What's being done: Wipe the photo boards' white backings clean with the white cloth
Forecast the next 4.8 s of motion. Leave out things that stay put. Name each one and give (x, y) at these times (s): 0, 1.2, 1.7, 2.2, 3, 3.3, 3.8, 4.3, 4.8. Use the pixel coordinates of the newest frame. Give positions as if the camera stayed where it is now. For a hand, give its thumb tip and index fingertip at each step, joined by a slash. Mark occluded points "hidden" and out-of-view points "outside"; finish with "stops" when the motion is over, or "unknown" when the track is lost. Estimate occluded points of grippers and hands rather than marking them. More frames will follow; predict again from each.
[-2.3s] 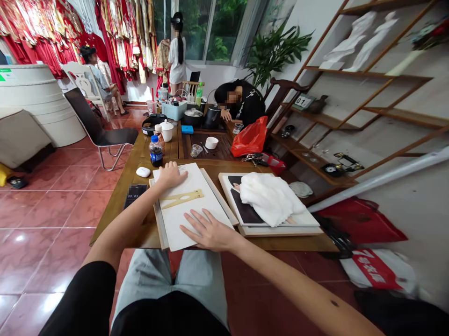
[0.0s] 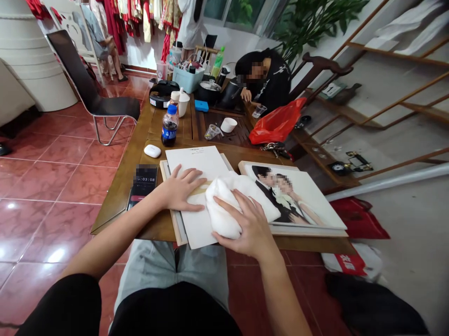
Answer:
white cloth: (237, 203) (226, 205) (221, 209) (243, 211) (246, 210) (226, 211) (250, 205) (229, 209) (225, 208)
left hand: (204, 209)/(206, 180) (200, 189)/(203, 175) stops
right hand: (215, 229)/(215, 199) (206, 234)/(204, 208) (203, 250)/(199, 219) (219, 239)/(218, 214) (222, 235)/(220, 210) (200, 245)/(199, 215) (219, 224)/(221, 201) (202, 241)/(202, 211) (197, 242)/(197, 211)

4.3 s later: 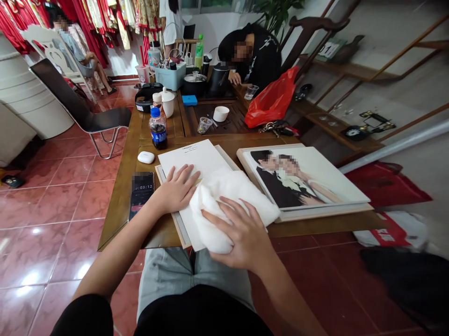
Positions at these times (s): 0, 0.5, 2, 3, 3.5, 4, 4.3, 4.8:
white cloth: (229, 205) (224, 205) (228, 207) (218, 210) (239, 198) (239, 187) (214, 166) (180, 167)
left hand: (195, 190)/(198, 174) (196, 191)/(198, 174) (196, 190)/(198, 174) (198, 193)/(198, 174) (205, 203)/(212, 202) (217, 225)/(223, 202) stops
right hand: (207, 243)/(202, 212) (202, 246)/(196, 213) (204, 241)/(199, 211) (199, 250)/(193, 218) (224, 215)/(225, 191) (230, 193)/(231, 174) (200, 175)/(198, 158) (177, 197)/(166, 179)

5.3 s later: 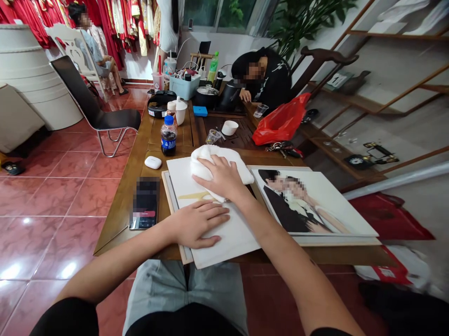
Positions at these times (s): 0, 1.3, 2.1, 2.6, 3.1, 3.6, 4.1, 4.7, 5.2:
white cloth: (219, 169) (204, 171) (216, 169) (207, 170) (206, 169) (220, 174) (228, 185) (230, 187) (220, 190)
left hand: (222, 241)/(232, 219) (221, 241)/(233, 219) (220, 241)/(231, 219) (215, 229)/(219, 219) (184, 182)/(184, 181) (208, 214)/(197, 180) (208, 217)/(197, 181) (210, 218)/(198, 181) (204, 216)/(197, 182)
right hand: (193, 177)/(196, 160) (192, 197)/(187, 174) (201, 187)/(198, 169) (194, 192)/(190, 175) (197, 192)/(189, 174) (208, 190)/(204, 173) (211, 211)/(207, 190) (216, 212)/(211, 191) (206, 220)/(199, 198)

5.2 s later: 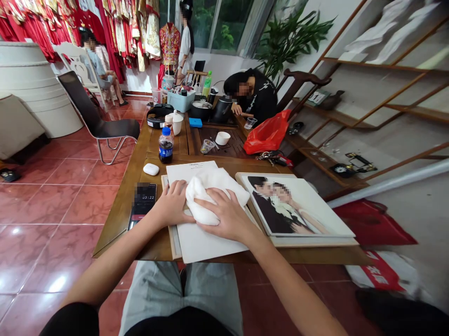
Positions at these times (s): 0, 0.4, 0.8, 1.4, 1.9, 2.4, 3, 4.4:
white cloth: (213, 194) (231, 198) (228, 213) (241, 215) (217, 224) (232, 222) (245, 221) (217, 221)
left hand: (199, 219)/(193, 187) (204, 221)/(193, 187) (193, 201)/(191, 187) (190, 199)/(190, 187) (192, 202)/(190, 187) stops
right hand: (200, 222)/(194, 202) (217, 221)/(212, 200) (212, 247)/(204, 222) (222, 239)/(218, 219) (197, 263)/(192, 234) (211, 249)/(208, 226) (220, 245)/(218, 223) (192, 256)/(190, 227)

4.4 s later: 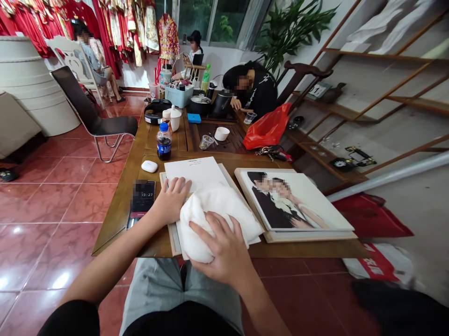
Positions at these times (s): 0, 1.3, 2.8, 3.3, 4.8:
white cloth: (216, 217) (226, 195) (200, 166) (194, 168) (227, 205)
right hand: (191, 253)/(188, 224) (209, 209)/(208, 189) (184, 174)/(181, 166) (184, 171)/(180, 166) (219, 232)/(211, 215)

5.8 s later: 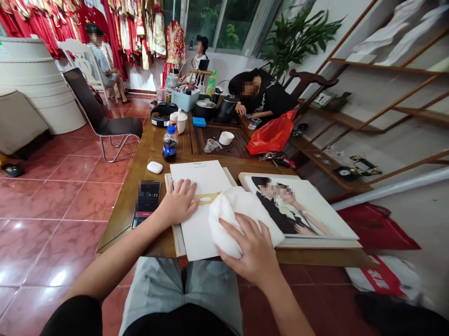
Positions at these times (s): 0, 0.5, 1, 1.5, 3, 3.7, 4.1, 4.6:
white cloth: (242, 217) (226, 219) (244, 215) (224, 217) (241, 202) (230, 192) (224, 187) (228, 184)
right hand: (219, 242)/(217, 222) (201, 245)/(201, 222) (219, 235)/(219, 215) (198, 244)/(197, 221) (215, 211)/(219, 195) (212, 200)/(212, 184) (204, 205)/(202, 189) (213, 189)/(212, 177)

